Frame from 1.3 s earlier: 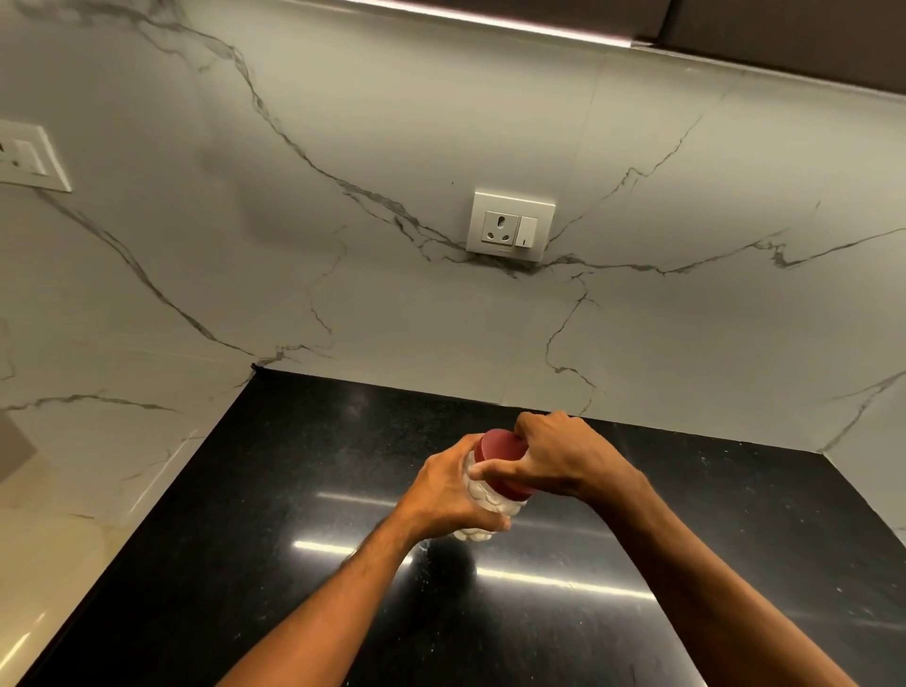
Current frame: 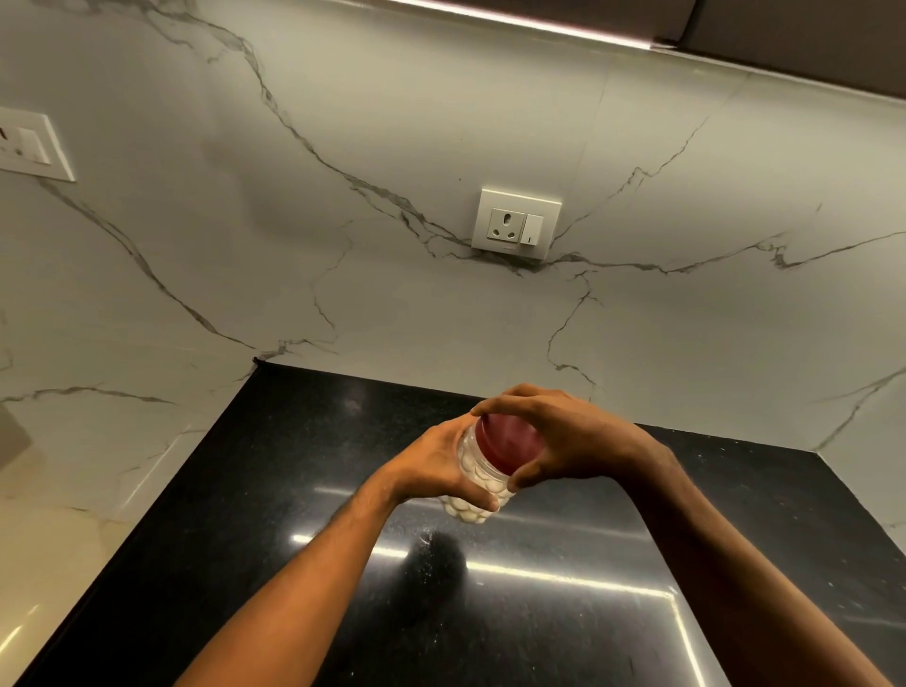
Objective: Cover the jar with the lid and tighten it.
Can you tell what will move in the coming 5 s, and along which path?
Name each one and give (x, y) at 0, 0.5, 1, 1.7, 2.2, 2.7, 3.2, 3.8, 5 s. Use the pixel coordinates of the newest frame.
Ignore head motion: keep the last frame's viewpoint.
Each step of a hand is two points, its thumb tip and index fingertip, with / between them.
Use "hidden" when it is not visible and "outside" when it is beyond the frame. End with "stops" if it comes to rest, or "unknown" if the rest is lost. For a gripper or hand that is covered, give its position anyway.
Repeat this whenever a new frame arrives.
clear jar of white pieces: (481, 480) (486, 474) (482, 469) (478, 450) (479, 451) (480, 439) (483, 427) (478, 420) (488, 439)
round maroon lid: (510, 441) (512, 440) (504, 431) (489, 405) (494, 408) (490, 389) (491, 370) (486, 364) (499, 379)
left hand: (497, 501)/(501, 425) (504, 499)/(505, 421) (501, 495)/(497, 417) (502, 469)/(484, 393) (503, 470)/(487, 390) (504, 453)/(483, 381) (504, 437)/(482, 361) (506, 428)/(478, 357) (515, 447)/(489, 368)
right hand: (508, 482)/(472, 403) (477, 454)/(507, 406) (488, 472)/(485, 390) (472, 438)/(494, 367) (483, 449)/(484, 369) (468, 420)/(497, 349) (484, 394)/(499, 316) (482, 386)/(501, 322) (490, 414)/(518, 332)

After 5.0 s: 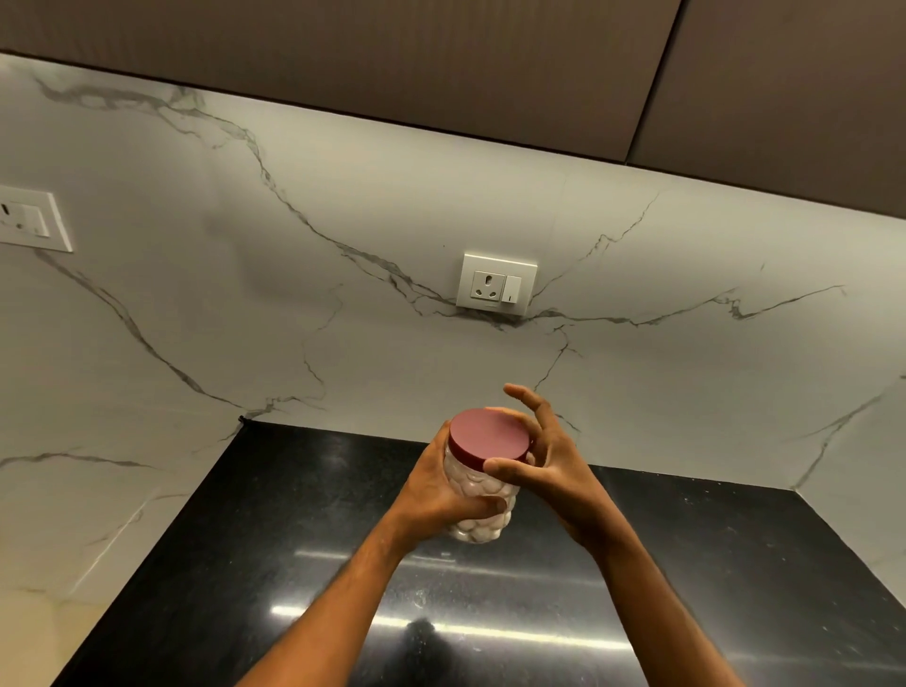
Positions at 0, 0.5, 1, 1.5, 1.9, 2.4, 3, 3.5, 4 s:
clear jar of white pieces: (480, 494) (484, 494) (485, 489) (483, 494) (484, 491) (486, 505) (467, 557) stops
round maroon lid: (488, 436) (493, 437) (493, 429) (491, 434) (493, 433) (490, 459) (473, 519) (468, 525) (466, 522)
left hand: (507, 502)/(478, 424) (508, 501)/(482, 422) (507, 496)/(484, 418) (501, 505)/(486, 427) (507, 500)/(482, 421) (508, 517)/(474, 438) (480, 567)/(463, 500) (469, 573)/(452, 508) (467, 573)/(448, 509)
right hand: (482, 471)/(504, 389) (480, 470)/(502, 379) (489, 465)/(493, 406) (489, 475)/(490, 404) (487, 474)/(501, 405) (475, 513)/(497, 435) (448, 564)/(482, 499) (441, 569)/(477, 507) (441, 567)/(477, 505)

